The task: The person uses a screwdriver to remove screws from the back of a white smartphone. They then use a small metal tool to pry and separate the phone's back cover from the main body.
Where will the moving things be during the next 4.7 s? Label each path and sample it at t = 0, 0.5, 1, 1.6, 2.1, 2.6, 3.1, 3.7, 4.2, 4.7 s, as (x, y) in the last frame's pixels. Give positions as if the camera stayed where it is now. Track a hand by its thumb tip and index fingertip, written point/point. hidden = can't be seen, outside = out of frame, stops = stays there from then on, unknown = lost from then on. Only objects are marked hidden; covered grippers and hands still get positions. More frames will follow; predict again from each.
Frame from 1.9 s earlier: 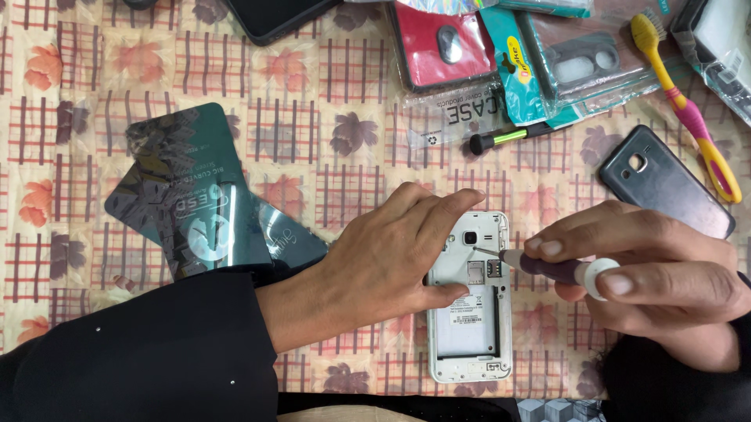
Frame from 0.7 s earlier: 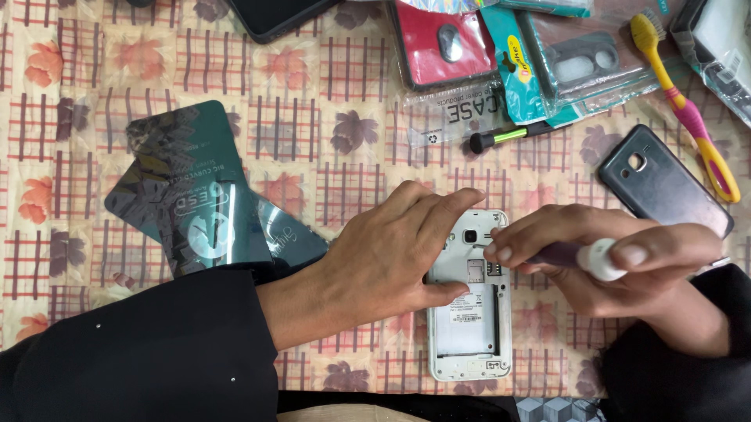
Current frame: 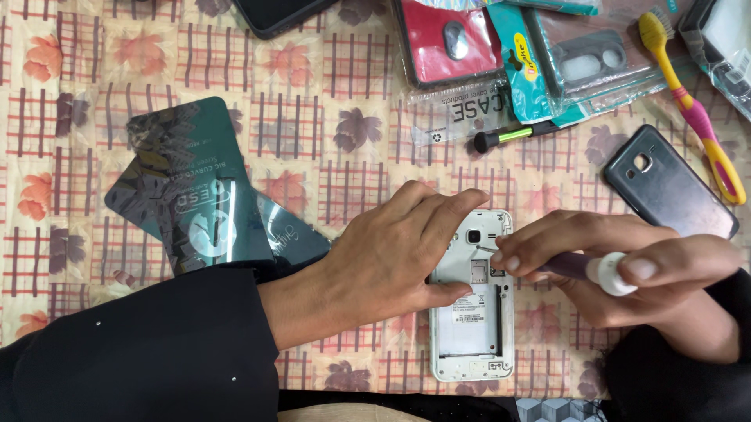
purple and white screwdriver: (556, 263) (554, 267) (609, 265) (559, 364) (564, 378) (542, 383) (545, 388) (550, 379) (557, 378) (549, 378)
white smartphone body: (472, 295) (470, 296) (462, 273) (455, 252) (455, 246) stops
left hand: (464, 299)/(476, 195) (463, 303)/(474, 198) (459, 273)/(467, 180) (462, 301)/(473, 169) (443, 333)/(470, 184) (444, 329)/(471, 184) (463, 357)/(484, 277) (451, 344)/(462, 298) (454, 349)/(459, 300) (457, 347)/(463, 300)
right hand: (549, 274)/(546, 260) (546, 301)/(605, 265) (586, 288)/(566, 263) (604, 383)/(565, 378) (573, 412)/(537, 393) outside/(526, 374) outside/(537, 395) outside/(551, 392) (582, 394)/(517, 364) (610, 380)/(524, 367)

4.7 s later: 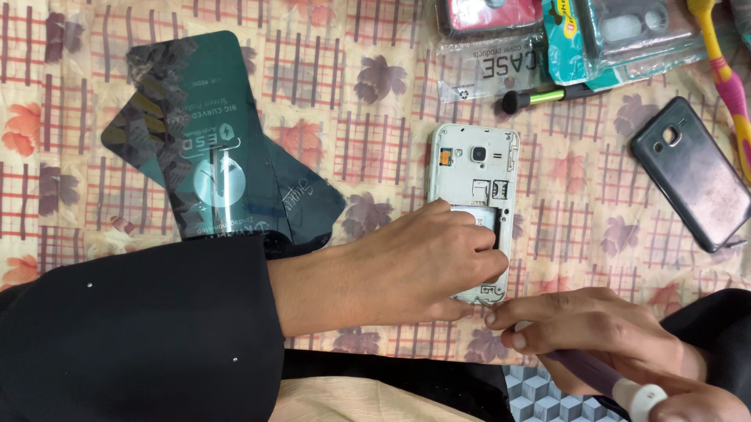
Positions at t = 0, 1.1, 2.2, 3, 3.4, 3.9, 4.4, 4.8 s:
purple and white screwdriver: (570, 358) (589, 369) (679, 341) (606, 359) (601, 357) (590, 352) (595, 371) (593, 339)
left hand: (469, 322)/(478, 275) (465, 323)/(479, 276) (442, 314)/(434, 297) (483, 288)/(490, 273) (485, 287)/(486, 275) (484, 294)/(492, 279) (485, 298)/(494, 278) (481, 297)/(495, 273)
right hand: (637, 364)/(543, 345) (575, 373)/(538, 342) (645, 338)/(694, 342) (561, 345)/(572, 343) (558, 347)/(571, 342) (578, 398)/(660, 384) outside/(637, 409) (669, 381)/(573, 336)

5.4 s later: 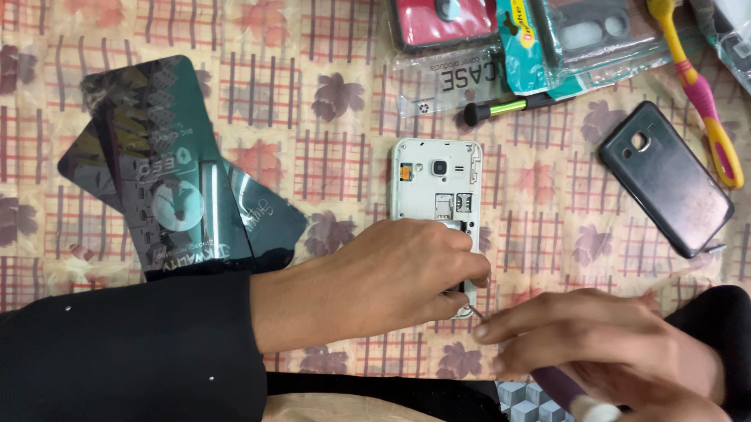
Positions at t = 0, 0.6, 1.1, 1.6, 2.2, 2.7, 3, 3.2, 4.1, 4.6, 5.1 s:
purple and white screwdriver: (546, 373) (550, 351) (556, 352) (552, 341) (559, 351) (592, 356) (645, 329) (649, 321) (549, 365) (524, 367) (516, 369)
left hand: (453, 311)/(467, 285) (454, 307)/(471, 282) (455, 307)/(469, 282) (448, 304)/(468, 278) (455, 302)/(466, 280) (458, 300)/(469, 282) (435, 305)/(450, 303) (474, 304)/(454, 298) (429, 295)/(425, 288) (434, 296)/(439, 289) (442, 302)/(435, 287)
right hand: (631, 387)/(538, 346) (510, 370)/(540, 348) (553, 397)/(609, 387) (546, 404)/(651, 382) (594, 366)/(521, 354) (549, 334)/(556, 336) (659, 338)/(695, 333) (650, 334)/(701, 333) (530, 356)/(529, 333) (510, 372)/(498, 341) (526, 363)/(486, 338)

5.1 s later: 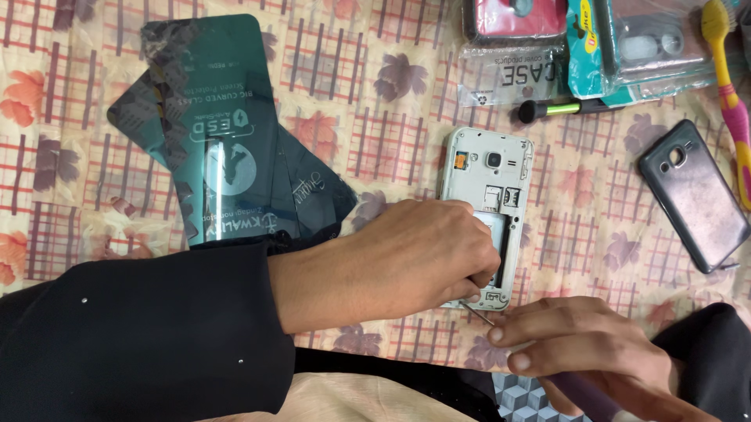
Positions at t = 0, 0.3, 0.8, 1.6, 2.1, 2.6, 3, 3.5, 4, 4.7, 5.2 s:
purple and white screwdriver: (560, 376) (553, 360) (540, 328) (511, 339) (529, 316) (528, 330) (512, 353) (517, 349) (533, 333) (532, 359) (524, 342)
white smartphone body: (481, 218) (467, 219) stops
left hand: (470, 300)/(464, 284) (417, 303)/(414, 295) (305, 325)/(299, 316) (448, 269)/(446, 258) (443, 286)/(436, 270) (440, 287)/(434, 273) (442, 290)/(436, 277) (440, 290)/(434, 275) (440, 290)/(432, 278) (443, 291)/(434, 278) (437, 283)/(434, 280)
right hand: (572, 372)/(527, 341) (597, 412)/(602, 374) (565, 353)/(531, 310) (502, 356)/(554, 349) (506, 337)/(584, 338) (542, 379)/(530, 347) (567, 403)/(498, 356) (483, 374)/(549, 368) (536, 353)/(517, 345) (556, 388)/(501, 338) (601, 386)/(496, 334)

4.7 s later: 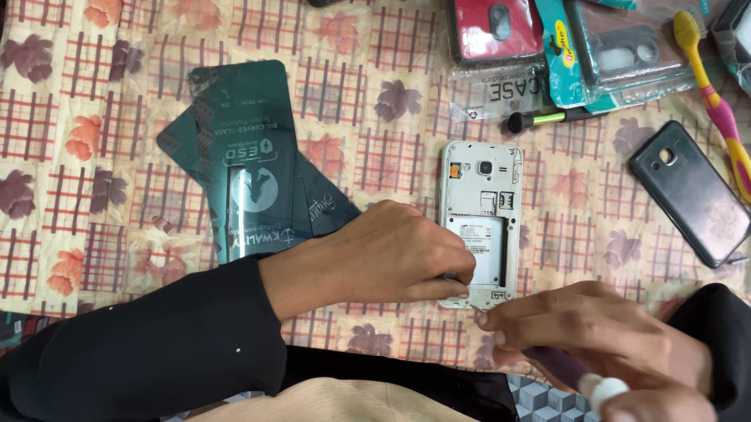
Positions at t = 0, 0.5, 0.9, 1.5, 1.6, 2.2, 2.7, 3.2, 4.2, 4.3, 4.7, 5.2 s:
purple and white screwdriver: (546, 356) (540, 342) (522, 338) (486, 362) (503, 378) (506, 356) (492, 361) (498, 357) (502, 351) (503, 350) (495, 339) (494, 337)
right hand: (570, 384)/(515, 336) (617, 381)/(513, 335) (567, 397)/(491, 349) (477, 357)/(493, 294) (506, 371)/(479, 340) (539, 378)/(490, 355) (505, 367)/(480, 346) (475, 359)/(484, 345) (545, 387)/(489, 330) (541, 388)/(480, 346) (530, 392)/(532, 371) (503, 363)/(527, 343)

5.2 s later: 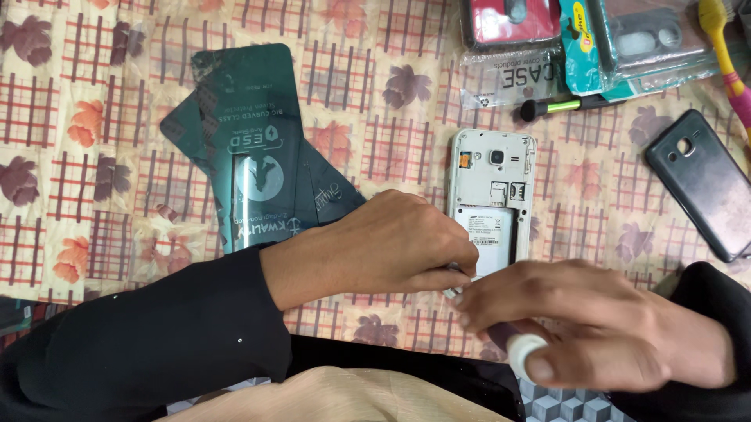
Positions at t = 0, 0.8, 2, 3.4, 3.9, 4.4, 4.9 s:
purple and white screwdriver: (499, 332) (492, 316) (494, 320) (645, 240) outside (614, 116) hidden
white smartphone body: (489, 216) (489, 215) (488, 212) (488, 216) (529, 219) (523, 165) (524, 176)
black display panel with copper backing: hidden hidden hidden hidden (503, 318) (503, 246) (503, 246)
left hand: (457, 289)/(456, 275) (452, 281)/(448, 271) (454, 289)/(453, 270) (444, 312)/(449, 269) (466, 299)/(477, 260) (451, 212)/(470, 183) (418, 179)/(448, 160)
right hand: (507, 358)/(532, 339) (512, 347)/(531, 340) (499, 360)/(498, 339) (585, 245)/(605, 205) (676, 209)/(742, 159) (549, 169)/(603, 81) (571, 174)/(627, 151)

